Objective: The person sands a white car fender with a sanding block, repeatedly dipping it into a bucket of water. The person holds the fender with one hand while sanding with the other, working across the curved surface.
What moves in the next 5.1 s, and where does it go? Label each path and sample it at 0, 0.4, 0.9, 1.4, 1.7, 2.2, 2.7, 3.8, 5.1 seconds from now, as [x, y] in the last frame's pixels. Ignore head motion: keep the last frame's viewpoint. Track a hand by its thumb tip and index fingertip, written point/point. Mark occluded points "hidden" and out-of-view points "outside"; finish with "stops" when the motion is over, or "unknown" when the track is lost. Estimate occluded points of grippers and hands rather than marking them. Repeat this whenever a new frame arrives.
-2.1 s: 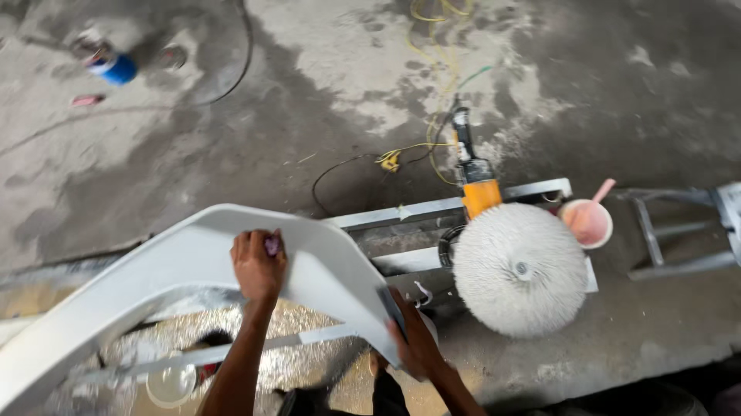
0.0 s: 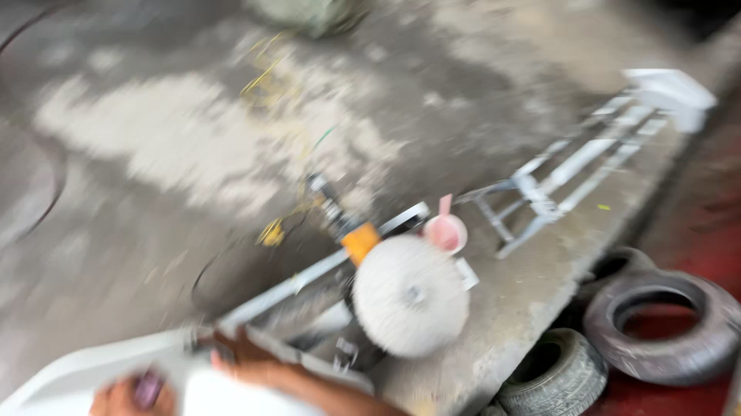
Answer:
white car fender: [110, 372] outside outside outside outside outside outside outside outside
dark sanding block: [208, 344] [233, 372] [203, 377] [234, 383] outside outside outside [358, 391] [364, 408]
purple cloth: [147, 389] [155, 388] [150, 394] [151, 391] [149, 390] [134, 383] [125, 380] [148, 384] [141, 415]
left hand: [169, 384]/[148, 369] [160, 387]/[146, 384] [156, 373]/[145, 384] [159, 370]/[146, 384] [154, 370]/[142, 384] [141, 380]/[134, 385] [131, 378]/[129, 382] [155, 365]/[147, 380] [146, 388]/[138, 398]
right hand: [203, 356]/[202, 334] [229, 383]/[218, 353] [225, 395]/[209, 366] [243, 410]/[240, 367] outside/[358, 392] outside/[371, 412] outside/[371, 405] [359, 404]/[360, 375] [342, 415]/[344, 382]

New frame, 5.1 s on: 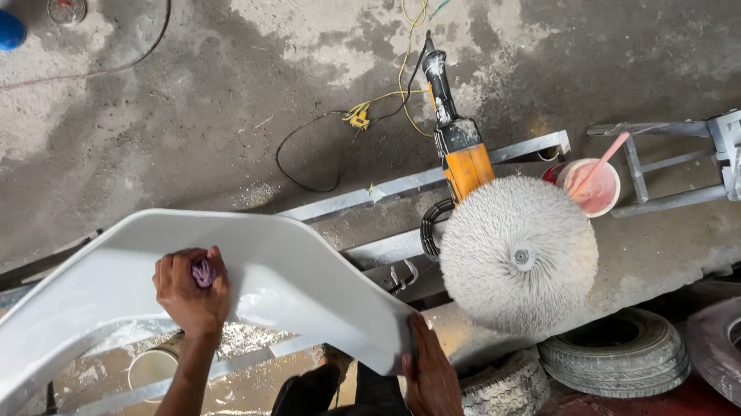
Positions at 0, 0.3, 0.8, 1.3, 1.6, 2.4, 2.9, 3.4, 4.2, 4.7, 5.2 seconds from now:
white car fender: [133, 272] [138, 271] [139, 272] [132, 273] [131, 272] [133, 272] [134, 274] [139, 269] [131, 273] [123, 272] [148, 263]
dark sanding block: [411, 340] [392, 331] [401, 340] [401, 338] [331, 277] [373, 319] [391, 341] [399, 340] [284, 260] [351, 284] [309, 251]
purple cloth: [203, 273] [195, 280] [195, 281] [209, 275] [214, 269] [219, 267] [211, 263] [209, 259] [218, 254] [220, 237] [117, 272]
left hand: [209, 249]/[202, 256] [202, 263]/[197, 266] [203, 263]/[198, 271] [219, 254]/[209, 262] [222, 250]/[210, 257] [223, 251]/[213, 256] [214, 252]/[209, 255] [212, 250]/[206, 250] [224, 240]/[215, 243] [241, 217]/[250, 236] [117, 245]/[132, 248]
right hand: [387, 339]/[398, 305] [382, 345]/[393, 307] [392, 352]/[406, 313] [403, 355]/[410, 317] [343, 293]/[345, 259] [356, 330]/[356, 285] [367, 349]/[380, 304] [392, 352]/[402, 313] [273, 281]/[296, 245] [344, 296]/[357, 264] [287, 257]/[296, 231]

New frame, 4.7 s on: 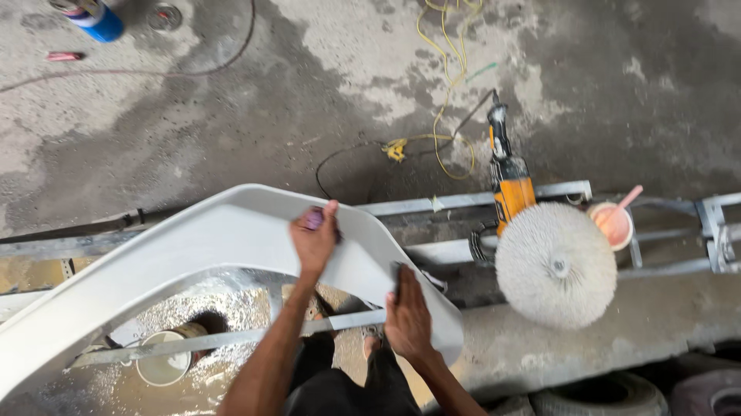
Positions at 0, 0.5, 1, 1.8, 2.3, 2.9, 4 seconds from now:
white car fender: [237, 231] [248, 231] [235, 232] [243, 236] [235, 237] [227, 243] [250, 250]
dark sanding block: [398, 282] [374, 246] [333, 224] [319, 214] [309, 212] [261, 199] [401, 275]
purple cloth: [314, 218] [223, 232] [190, 245] [191, 247] [191, 246] [189, 247] [171, 259]
left hand: [335, 205]/[336, 223] [229, 210]/[237, 216] [186, 229]/[181, 240] [186, 230]/[182, 244] [184, 232]/[181, 245] [184, 232]/[178, 241] [166, 255]/[167, 260]
right hand: [392, 291]/[405, 266] [356, 247]/[364, 228] [309, 223]/[320, 224] [307, 211]/[307, 195] [296, 211]/[298, 197] [273, 207]/[275, 192] [390, 276]/[389, 250]

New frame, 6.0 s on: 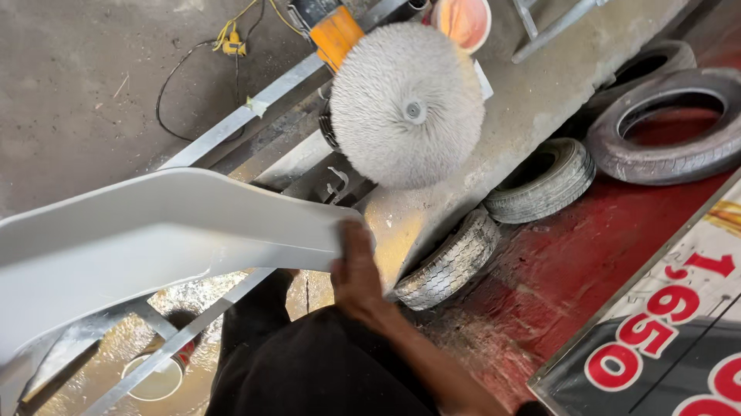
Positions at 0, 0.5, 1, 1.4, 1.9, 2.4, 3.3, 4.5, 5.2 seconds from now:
white car fender: hidden hidden [28, 252] [32, 257] [41, 266] [8, 328] [22, 309] outside [46, 270]
dark sanding block: [347, 237] [352, 258] [332, 258] [265, 214] [68, 236] [50, 272] [22, 245] outside [233, 240]
right hand: [327, 264]/[338, 224] [341, 264]/[374, 242] [330, 257]/[362, 240] [263, 235]/[289, 202] [84, 258]/[76, 207] [71, 290]/[34, 248] [31, 268]/outside outside [224, 262]/[218, 221]

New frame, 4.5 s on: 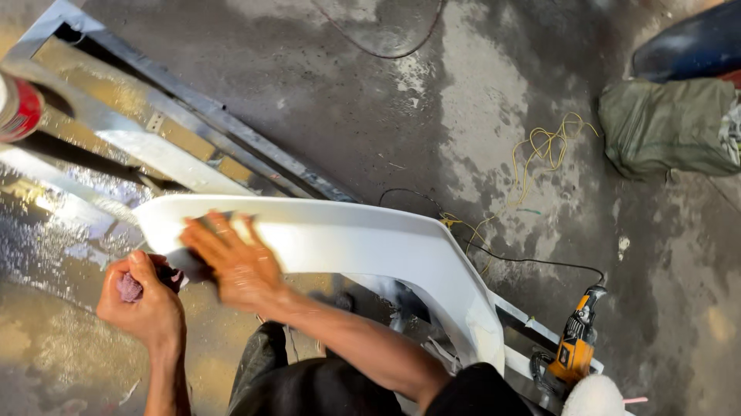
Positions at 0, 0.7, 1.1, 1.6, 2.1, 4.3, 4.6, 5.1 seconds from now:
white car fender: [370, 243] [397, 247] [372, 238] [392, 238] [393, 239] [372, 228] stops
dark sanding block: [197, 257] [477, 366] [403, 250] [452, 294] [474, 315] [184, 214] [123, 284] [121, 268]
purple cloth: [130, 287] [243, 232] [297, 218] [305, 226] [300, 219] hidden outside [143, 290]
left hand: [132, 255]/[150, 267] [261, 214]/[262, 227] [309, 208]/[298, 212] [318, 217]/[311, 218] [307, 216]/[302, 214] outside [24, 395]/[41, 397] [115, 271]/[124, 269]
right hand: [234, 272]/[212, 236] [457, 365]/[483, 351] [398, 265]/[422, 247] [439, 298]/[460, 296] [459, 303]/[482, 315] [181, 238]/[192, 196] [106, 286]/[117, 262] [125, 271]/[133, 283]

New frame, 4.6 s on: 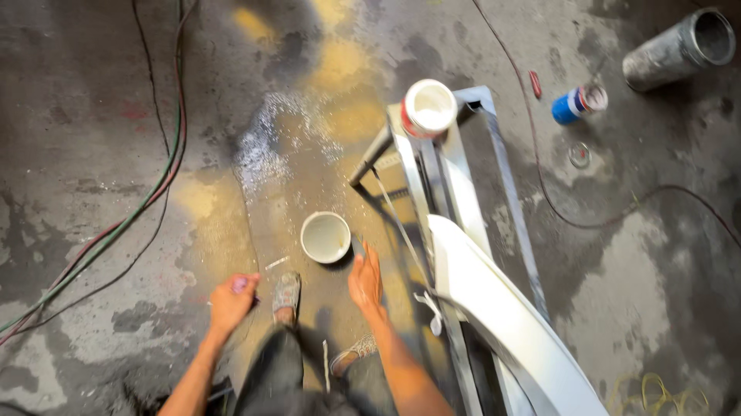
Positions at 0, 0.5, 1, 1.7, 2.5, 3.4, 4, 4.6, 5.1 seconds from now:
white car fender: [533, 352] [533, 352] [533, 352] [533, 352] [533, 352] [533, 352] [533, 352] [563, 387] [535, 372]
dark sanding block: [359, 248] [317, 224] [322, 233] [328, 244] [335, 244] [323, 236] [369, 237] [453, 238] [480, 299]
purple cloth: [240, 283] [322, 251] [355, 276] [341, 268] [353, 278] [334, 246] [327, 245] [484, 272] [525, 288]
left hand: [262, 267]/[257, 274] [321, 225]/[325, 228] [324, 237]/[320, 236] [332, 237]/[335, 244] [335, 243]/[332, 245] [325, 234]/[330, 229] [325, 223]/[331, 226] [448, 260]/[448, 235] [482, 298]/[474, 266]
right hand: [358, 244]/[366, 232] [322, 229]/[311, 238] [356, 260]/[350, 264] [340, 248]/[336, 253] [354, 259]/[348, 264] [323, 237]/[330, 228] [317, 231]/[318, 233] [472, 261]/[474, 252] [519, 286]/[525, 281]

